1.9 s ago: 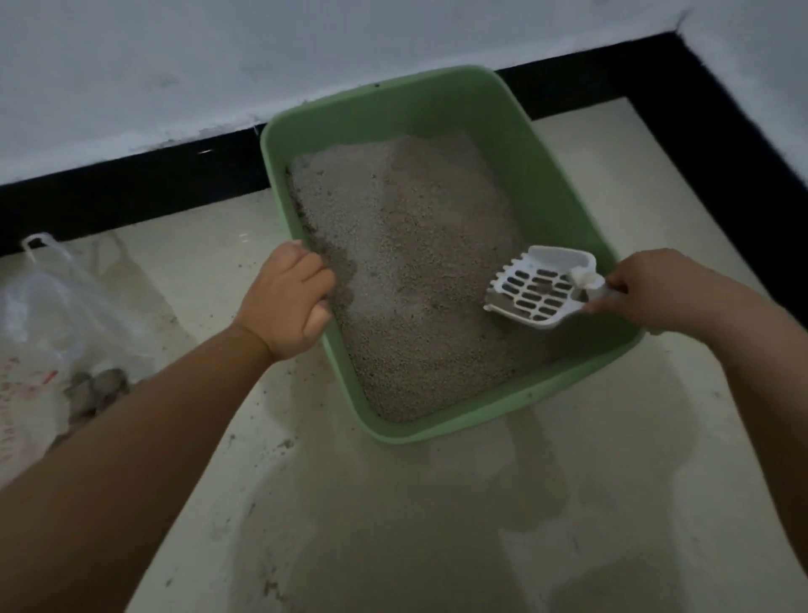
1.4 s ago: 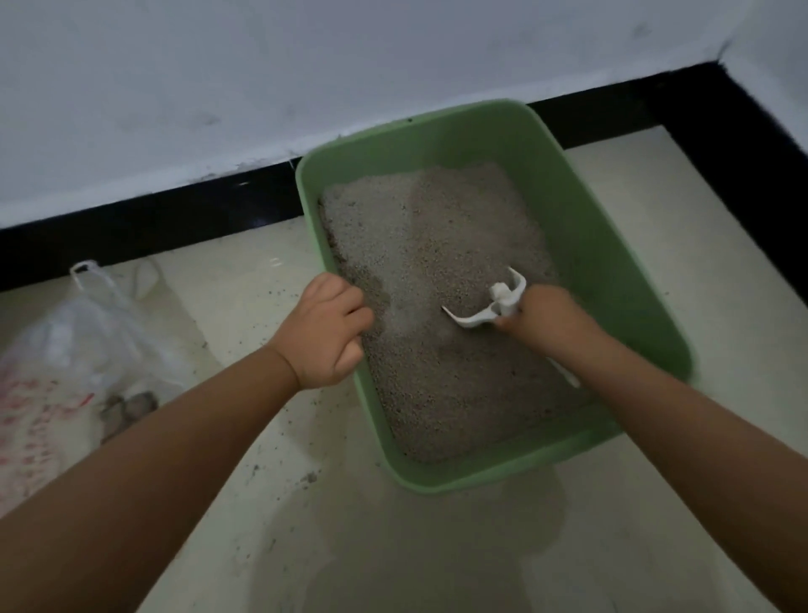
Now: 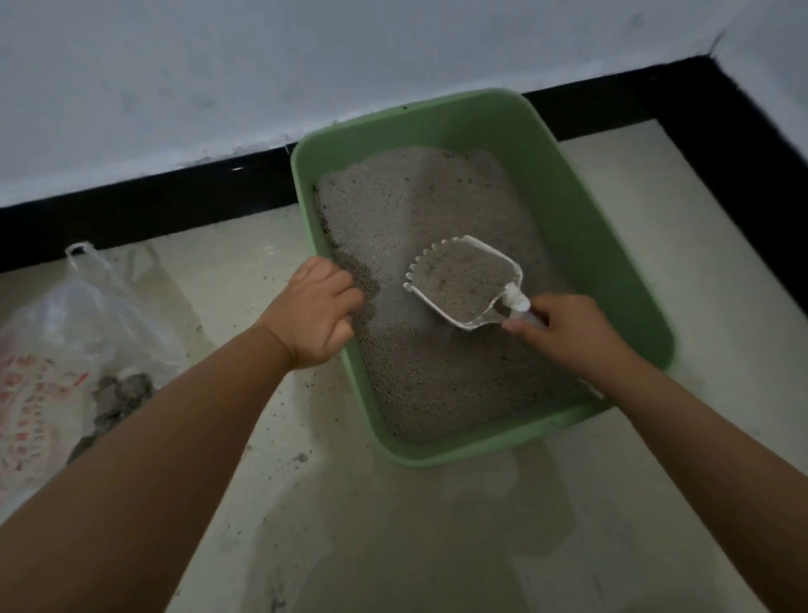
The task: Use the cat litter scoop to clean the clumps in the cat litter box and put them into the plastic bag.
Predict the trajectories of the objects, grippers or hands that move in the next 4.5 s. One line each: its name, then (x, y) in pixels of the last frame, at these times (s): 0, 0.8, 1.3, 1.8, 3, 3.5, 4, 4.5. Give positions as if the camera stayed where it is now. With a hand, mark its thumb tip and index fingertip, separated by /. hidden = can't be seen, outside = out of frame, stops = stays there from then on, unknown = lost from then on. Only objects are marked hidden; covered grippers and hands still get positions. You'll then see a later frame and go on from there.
white slotted litter scoop: (486, 293) (387, 255) (368, 218) (420, 218) (371, 225) (365, 218) (417, 197) (476, 249)
left hand: (349, 310)/(338, 311) (359, 305)/(355, 297) (352, 303)/(349, 301) (348, 308)/(346, 303) (351, 303)/(349, 297) (348, 306)/(347, 299) stops
right hand: (500, 315)/(521, 328) (385, 274)/(403, 294) (366, 235)/(375, 252) (419, 246)/(430, 271) (369, 241)/(383, 262) (365, 239)/(376, 257) (415, 232)/(420, 252) (485, 281)/(493, 295)

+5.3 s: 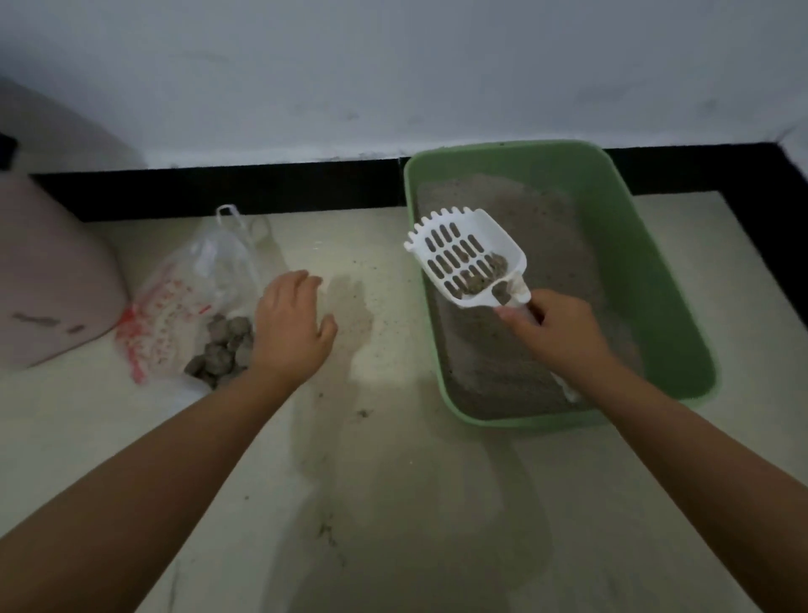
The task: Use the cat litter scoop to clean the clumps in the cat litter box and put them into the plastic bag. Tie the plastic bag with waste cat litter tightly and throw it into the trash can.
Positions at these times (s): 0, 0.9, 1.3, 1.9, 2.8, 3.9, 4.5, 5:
white slotted litter scoop: (486, 276) (142, 334) (176, 353) (173, 335) (372, 286) (480, 368) stops
translucent plastic bag with red print: (202, 316) (192, 356) (171, 362) (145, 358) (145, 358) (145, 358) (110, 371) (49, 387)
left hand: (332, 314)/(311, 285) (114, 350)/(117, 352) (125, 362)/(110, 347) (155, 366)/(165, 341) (280, 372)/(279, 345) (163, 369)/(104, 318) (173, 429)/(156, 429) (113, 359)/(79, 350)
right hand: (495, 304)/(507, 320) (278, 338)/(268, 324) (287, 347)/(264, 309) (288, 336)/(264, 296) (443, 309)/(436, 279) (290, 295)/(302, 271) (220, 305)/(217, 304) (184, 274)/(188, 262)

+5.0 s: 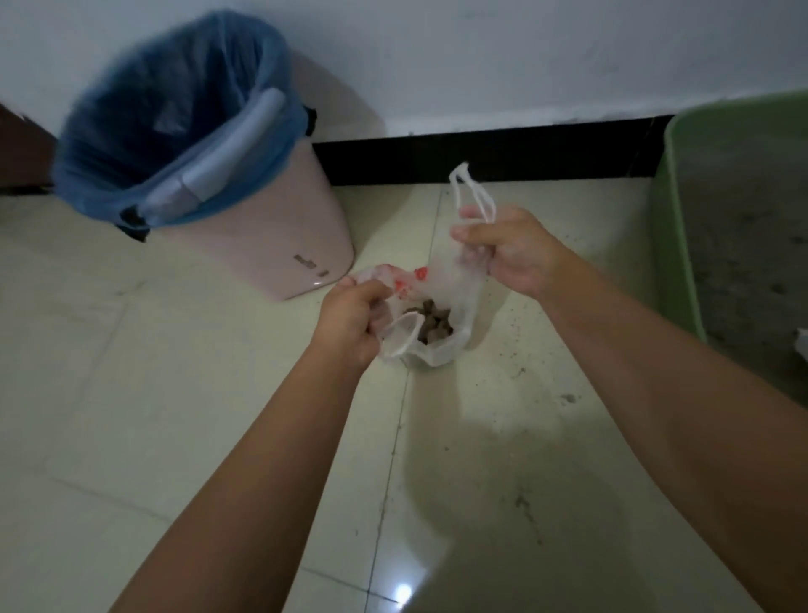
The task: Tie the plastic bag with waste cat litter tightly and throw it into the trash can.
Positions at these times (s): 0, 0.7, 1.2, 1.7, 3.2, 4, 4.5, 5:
translucent plastic bag with red print: (427, 310) (358, 322) (302, 403) (341, 383) (385, 355) (388, 362) (389, 360) (381, 372)
left hand: (384, 300)/(372, 287) (309, 187)/(290, 183) (304, 253)/(309, 239) (352, 289)/(376, 319) (367, 279)/(379, 281) (390, 303)/(388, 305) (410, 327)/(417, 311) (381, 265)/(405, 301)
right hand: (448, 230)/(457, 219) (537, 106)/(527, 125) (451, 187)/(451, 188) (509, 235)/(473, 301) (455, 270)/(451, 267) (485, 273)/(463, 292) (456, 304)/(455, 305) (445, 348)/(430, 339)

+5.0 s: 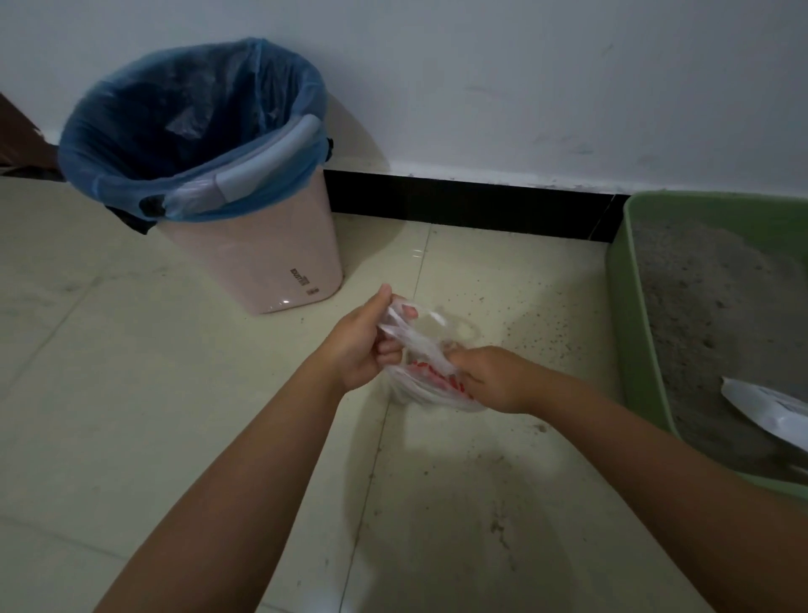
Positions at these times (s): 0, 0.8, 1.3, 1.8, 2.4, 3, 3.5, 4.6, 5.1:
translucent plastic bag with red print: (427, 373) (445, 361) (457, 367) (442, 370) (445, 384) (448, 378) (473, 402) (458, 388) (471, 407)
left hand: (393, 286)/(418, 320) (426, 322)/(424, 307) (441, 328)/(447, 318) (337, 322)/(375, 311) (409, 388)/(372, 408) (395, 346)/(412, 342) (470, 372)/(468, 387) (448, 361)/(459, 359) (467, 389)/(460, 385)
right hand: (447, 369)/(429, 361) (464, 339)/(464, 343) (477, 348)/(474, 350) (522, 310)/(520, 324) (484, 358)/(508, 361) (509, 383)/(500, 391) (558, 299)/(534, 328) (490, 400)/(497, 427) (475, 385)/(454, 356)

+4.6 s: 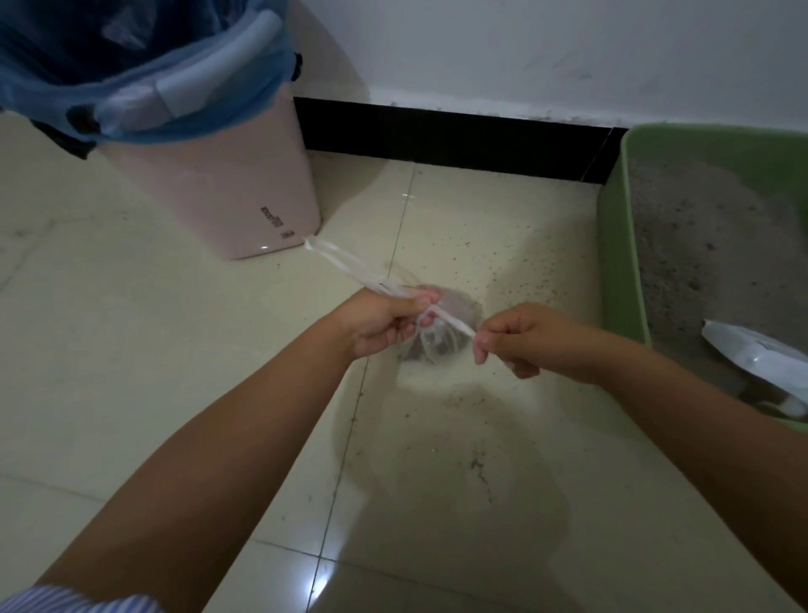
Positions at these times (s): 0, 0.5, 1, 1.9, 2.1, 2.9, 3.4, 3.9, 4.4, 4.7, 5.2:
translucent plastic bag with red print: (439, 329) (452, 349) (449, 345) (447, 357) (445, 358) (432, 350) (438, 351) (427, 331) (312, 6) outside (128, 27)
left hand: (430, 302)/(441, 300) (448, 330)/(441, 324) (408, 287)/(408, 278) (420, 340)/(429, 338) (418, 330)/(424, 337) (394, 353)/(393, 353) (436, 365)/(434, 337) (420, 286)/(405, 300) outside outside outside
right hand: (471, 340)/(478, 365) (457, 326)/(436, 298) (445, 314)/(450, 342) (441, 325)/(436, 312) (441, 330)/(434, 336) (448, 379)/(448, 359) (444, 388)/(455, 387) (453, 299)/(456, 312) outside outside outside/(232, 71)

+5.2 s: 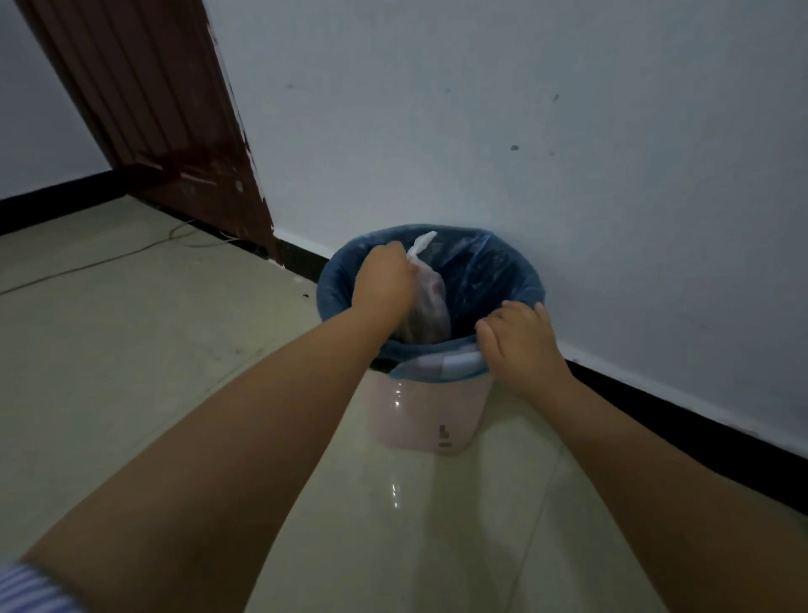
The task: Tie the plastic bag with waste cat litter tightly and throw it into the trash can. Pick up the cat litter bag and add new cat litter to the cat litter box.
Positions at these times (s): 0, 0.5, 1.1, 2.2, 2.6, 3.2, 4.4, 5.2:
left hand: (397, 261)/(395, 261) (420, 341)/(415, 337) outside unknown
right hand: (482, 320)/(482, 345) (476, 325)/(482, 339) outside/(154, 164) unknown

